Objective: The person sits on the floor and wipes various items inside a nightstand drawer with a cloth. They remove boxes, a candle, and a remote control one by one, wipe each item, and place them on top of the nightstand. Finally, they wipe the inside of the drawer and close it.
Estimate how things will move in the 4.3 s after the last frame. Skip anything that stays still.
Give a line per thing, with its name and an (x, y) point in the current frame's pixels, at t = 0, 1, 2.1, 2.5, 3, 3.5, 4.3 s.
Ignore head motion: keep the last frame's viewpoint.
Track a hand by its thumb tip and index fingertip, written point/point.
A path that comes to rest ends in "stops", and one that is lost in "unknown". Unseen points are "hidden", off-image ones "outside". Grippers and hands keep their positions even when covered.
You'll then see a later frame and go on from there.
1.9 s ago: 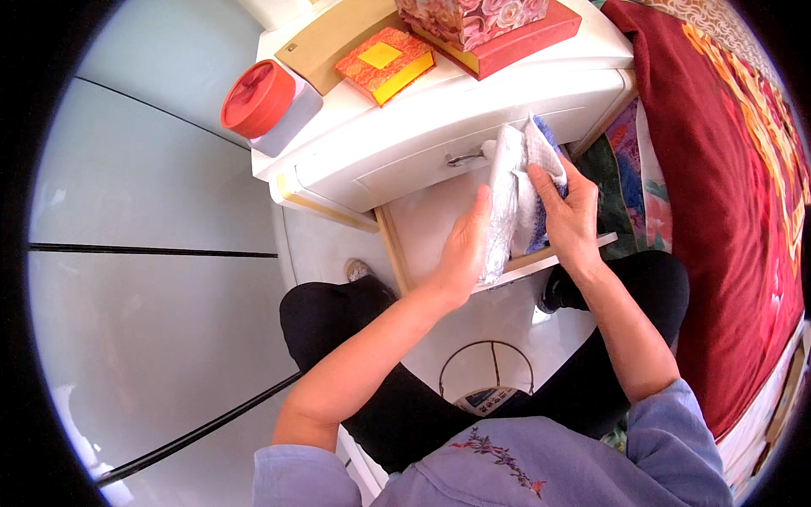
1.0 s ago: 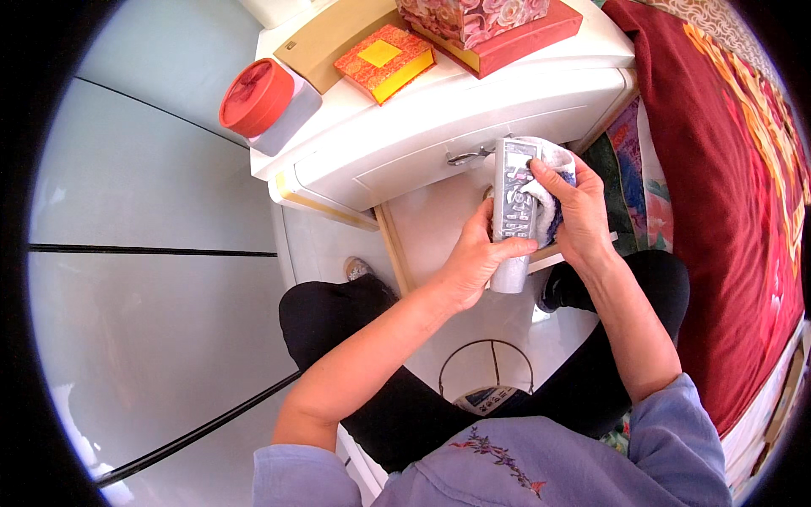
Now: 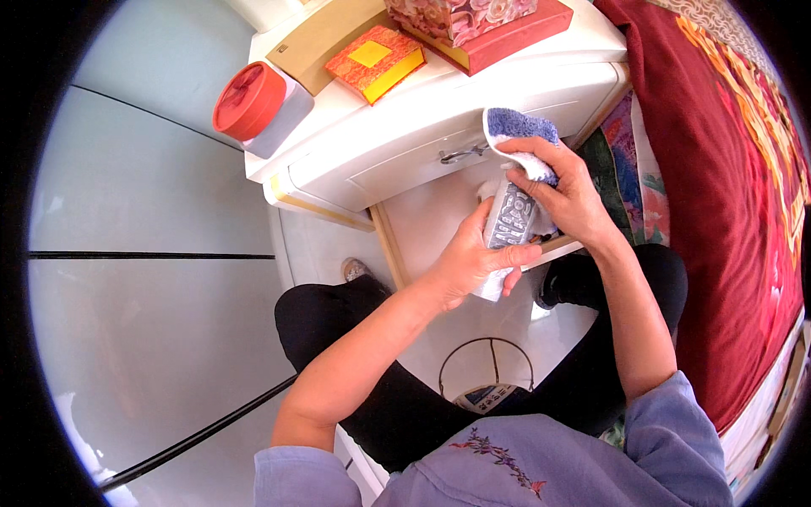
grey remote control in plastic wrap: (509, 226) (503, 206) (486, 213) (465, 191) (467, 182) (476, 185) (515, 218)
blue and white cloth: (522, 142) (540, 174) (508, 157) (505, 172) (517, 154) (528, 143) (541, 151)
left hand: (541, 252)/(526, 218) (471, 183)/(522, 214) (452, 174)/(501, 198) (442, 167)/(488, 184) (436, 164)/(481, 180) (445, 167)/(496, 186) (488, 196)/(521, 217)
right hand: (516, 169)/(512, 148) (532, 154)/(513, 175) (507, 213)/(487, 166) (504, 233)/(487, 187) (516, 203)/(508, 171) (526, 172)/(519, 154) (547, 135)/(531, 139)

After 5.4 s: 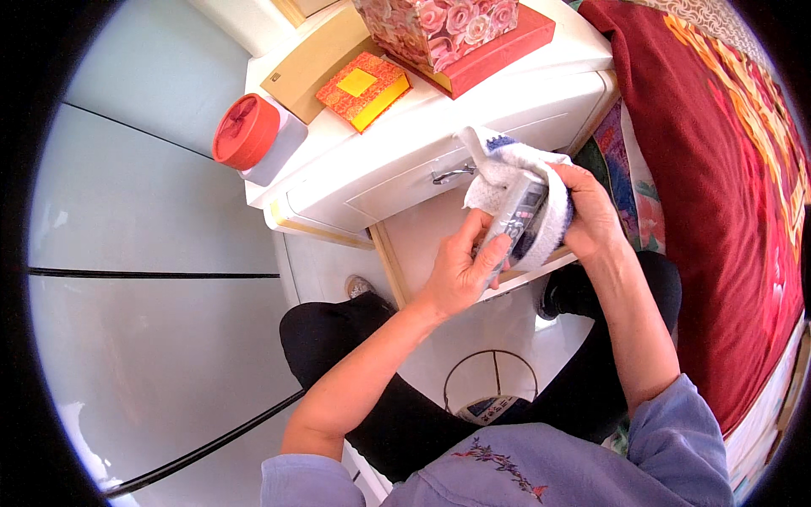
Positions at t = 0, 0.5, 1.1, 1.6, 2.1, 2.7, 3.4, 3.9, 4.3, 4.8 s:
grey remote control in plastic wrap: (511, 224) (475, 214) (483, 208) (476, 156) (481, 213) (460, 204) (460, 204) (456, 203) (460, 229) (453, 209)
blue and white cloth: (532, 177) (508, 228) (530, 167) (464, 211) (527, 176) (500, 176) (498, 179) (492, 181) (484, 187) (485, 187)
left hand: (505, 235)/(506, 233) (451, 195)/(494, 207) (455, 195)/(500, 213) (422, 188)/(475, 183) (446, 193)/(499, 212) (437, 189)/(478, 207) (441, 186)/(484, 202) (429, 180)/(478, 196) stops
right hand: (547, 160)/(529, 159) (505, 194)/(487, 204) (525, 177)/(521, 158) (489, 272)/(464, 252) (519, 193)/(512, 170) (513, 229)/(489, 204) (510, 229)/(485, 204) (517, 232)/(496, 216) (506, 235)/(475, 218) (516, 232)/(489, 216)

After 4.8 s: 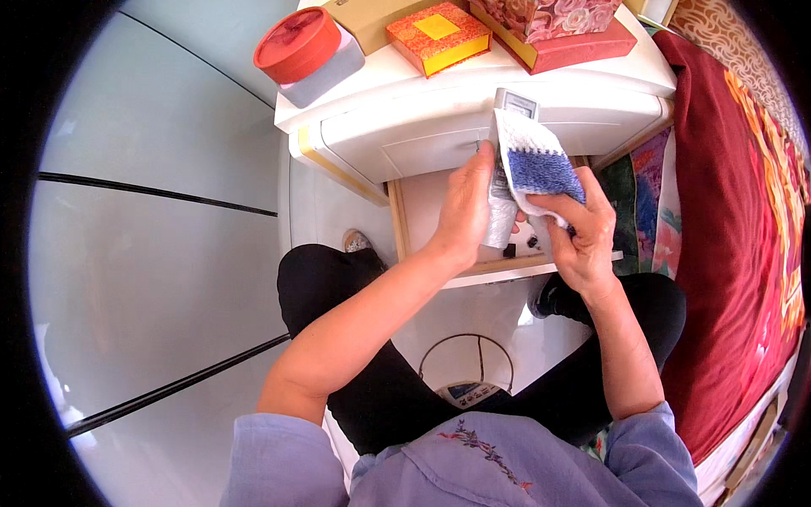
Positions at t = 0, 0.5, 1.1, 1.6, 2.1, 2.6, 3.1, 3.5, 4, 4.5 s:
grey remote control in plastic wrap: (499, 180) (508, 175) (496, 168) (506, 155) (511, 140) (500, 143) (539, 157) (513, 150) (528, 198) (550, 207)
blue and white cloth: (537, 167) (555, 167) (528, 204) (493, 273) (507, 270) (537, 205) (523, 270) (526, 255) (563, 163) (604, 149)
left hand: (487, 146)/(524, 168) (492, 148)/(525, 172) (476, 136)/(516, 157) (491, 144)/(510, 156) (486, 137)/(516, 141) (505, 166)/(526, 162) (553, 210)/(546, 168) (541, 196)/(519, 159) (550, 237)/(538, 167) (554, 260)/(547, 181)
right hand: (555, 220)/(535, 196) (553, 210)/(546, 184) (514, 239)/(522, 236) (501, 235)/(494, 213) (513, 222)/(507, 227) (516, 211)/(520, 200) (560, 191)/(545, 183) (549, 202)/(548, 197) (561, 213)/(558, 191) (597, 193)/(600, 163)

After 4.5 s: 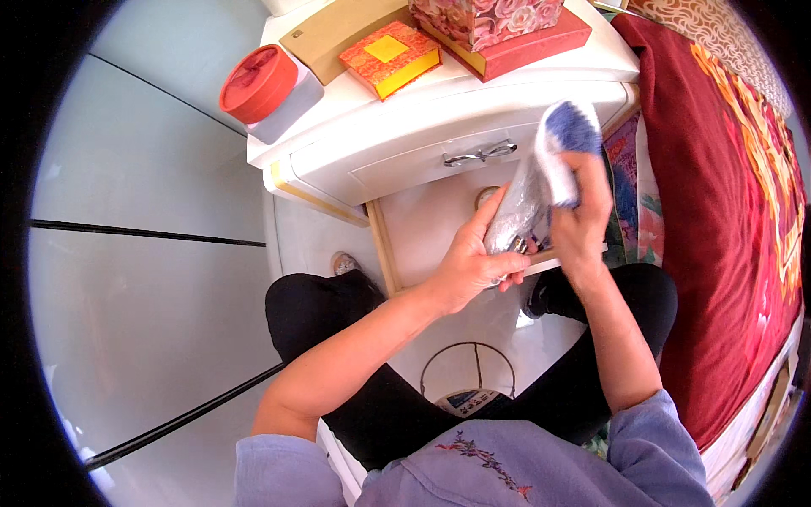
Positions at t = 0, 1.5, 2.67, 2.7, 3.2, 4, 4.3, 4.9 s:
grey remote control in plastic wrap: (518, 212) (531, 207) (525, 196) (523, 193) (506, 151) (488, 223) (530, 198) (536, 185)
blue and white cloth: (566, 146) (569, 164) (559, 182) (555, 182) (492, 202) (506, 280) (523, 258) (516, 252)
left hand: (528, 263)/(514, 185) (537, 263)/(520, 204) (513, 218)/(517, 207) (509, 214)/(517, 204) (461, 195)/(496, 198) (506, 243)/(505, 240) (538, 216)/(525, 206) (543, 204)/(525, 198)
right hand: (565, 191)/(563, 160) (586, 142)/(569, 143) (565, 161)/(549, 160) (560, 165)/(544, 164) (494, 264)/(476, 230) (499, 279)/(496, 258) (520, 274)/(517, 248) (516, 272)/(511, 248)

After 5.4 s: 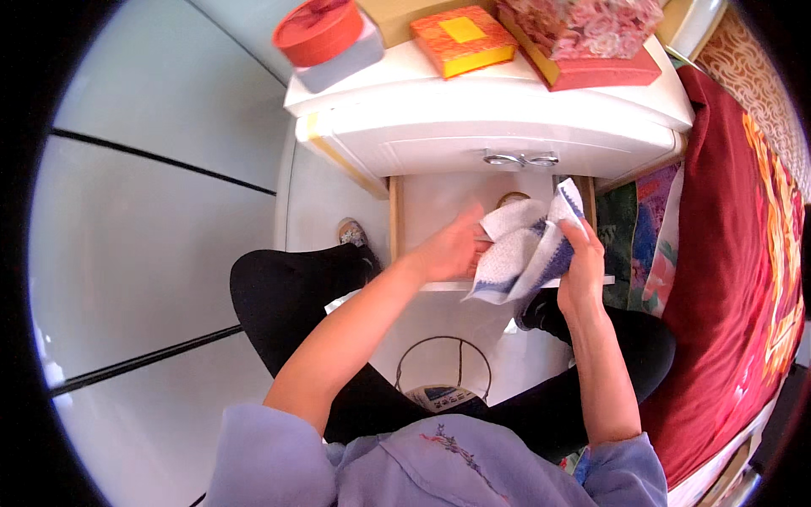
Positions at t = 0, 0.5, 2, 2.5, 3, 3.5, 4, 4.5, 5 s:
blue and white cloth: (527, 247) (459, 207) (430, 231) (507, 198) (480, 207) (490, 211) (476, 201) (468, 191) (471, 224)
roll of yellowish tape: (513, 200) (513, 200) (513, 200) (513, 200) (513, 200) (541, 187) (530, 181) stops
left hand: (482, 209)/(511, 231) (415, 188)/(403, 178) (446, 268)/(451, 260) (502, 195)/(507, 180) (471, 198)/(471, 186) (470, 226)/(480, 200) (467, 213)/(471, 190) (457, 178)/(453, 159) (467, 224)/(466, 219)
right hand: (566, 221)/(559, 211) (503, 192)/(504, 187) (471, 259)/(457, 247) (526, 185)/(529, 175) (489, 193)/(493, 188) (522, 204)/(517, 198) (493, 222)/(475, 203) (484, 190)/(479, 175) (489, 222)/(481, 215)

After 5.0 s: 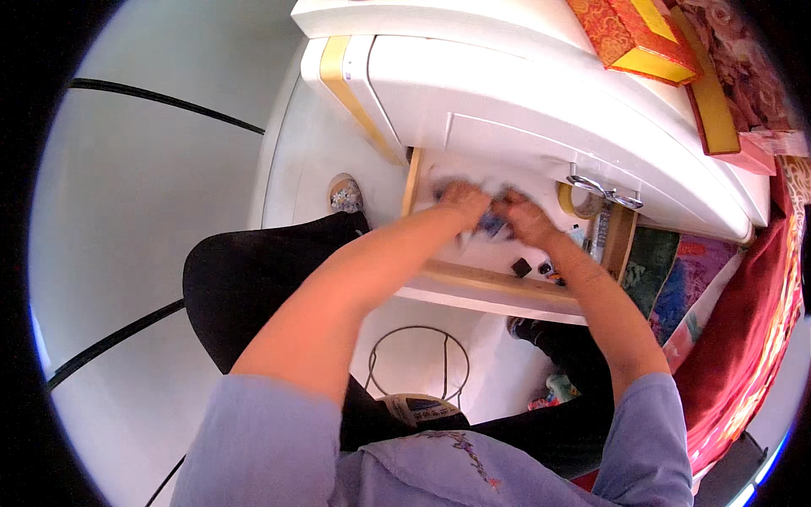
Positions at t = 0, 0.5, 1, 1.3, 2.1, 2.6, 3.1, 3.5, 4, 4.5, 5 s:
blue and white cloth: (487, 215) (471, 235) (492, 176) (464, 196) (498, 192) (465, 230) (490, 203) (495, 179) (499, 183) (468, 222) (453, 294)
left hand: (482, 214)/(481, 207) (447, 248)/(461, 230) (475, 176)/(466, 145) (462, 230)/(455, 218) (479, 215)/(485, 200) (446, 237)/(451, 230) (464, 214)/(468, 202) (474, 161)/(468, 151) (472, 168)/(474, 157) (442, 222)/(447, 217) (428, 302)/(432, 295)
right hand: (510, 221)/(502, 209) (500, 244)/(486, 234) (490, 183)/(487, 167) (492, 232)/(477, 223) (520, 217)/(522, 206) (494, 240)/(488, 232) (514, 225)/(508, 211) (521, 187)/(521, 169) (519, 202)/(506, 179) (482, 232)/(480, 222) (481, 311)/(478, 303)

